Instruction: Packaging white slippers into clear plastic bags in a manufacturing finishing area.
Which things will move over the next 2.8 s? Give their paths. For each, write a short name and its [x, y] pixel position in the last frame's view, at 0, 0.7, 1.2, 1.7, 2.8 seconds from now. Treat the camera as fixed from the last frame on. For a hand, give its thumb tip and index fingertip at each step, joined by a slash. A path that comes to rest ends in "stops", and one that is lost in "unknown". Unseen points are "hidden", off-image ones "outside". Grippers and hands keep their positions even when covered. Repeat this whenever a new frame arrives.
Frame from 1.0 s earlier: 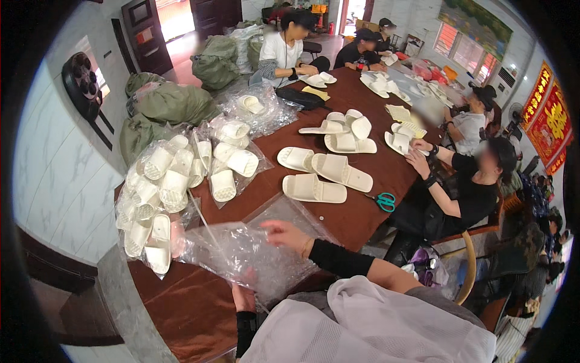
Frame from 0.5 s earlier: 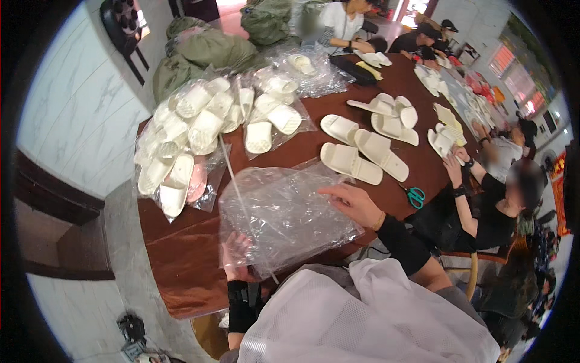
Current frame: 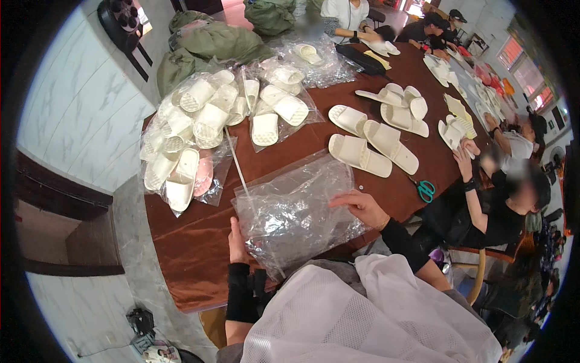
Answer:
clear plastic bag: [295, 212] [302, 209] [302, 207] [308, 204] [300, 184]
left hand: [238, 220]/[248, 220] [257, 231]/[243, 218] [267, 230]/[251, 217] [272, 230]/[254, 216] [255, 241]/[254, 240]
right hand: [349, 209]/[332, 203] [361, 217]/[356, 197] [353, 220]/[349, 214] [334, 226]/[329, 216] [374, 190]/[372, 189]

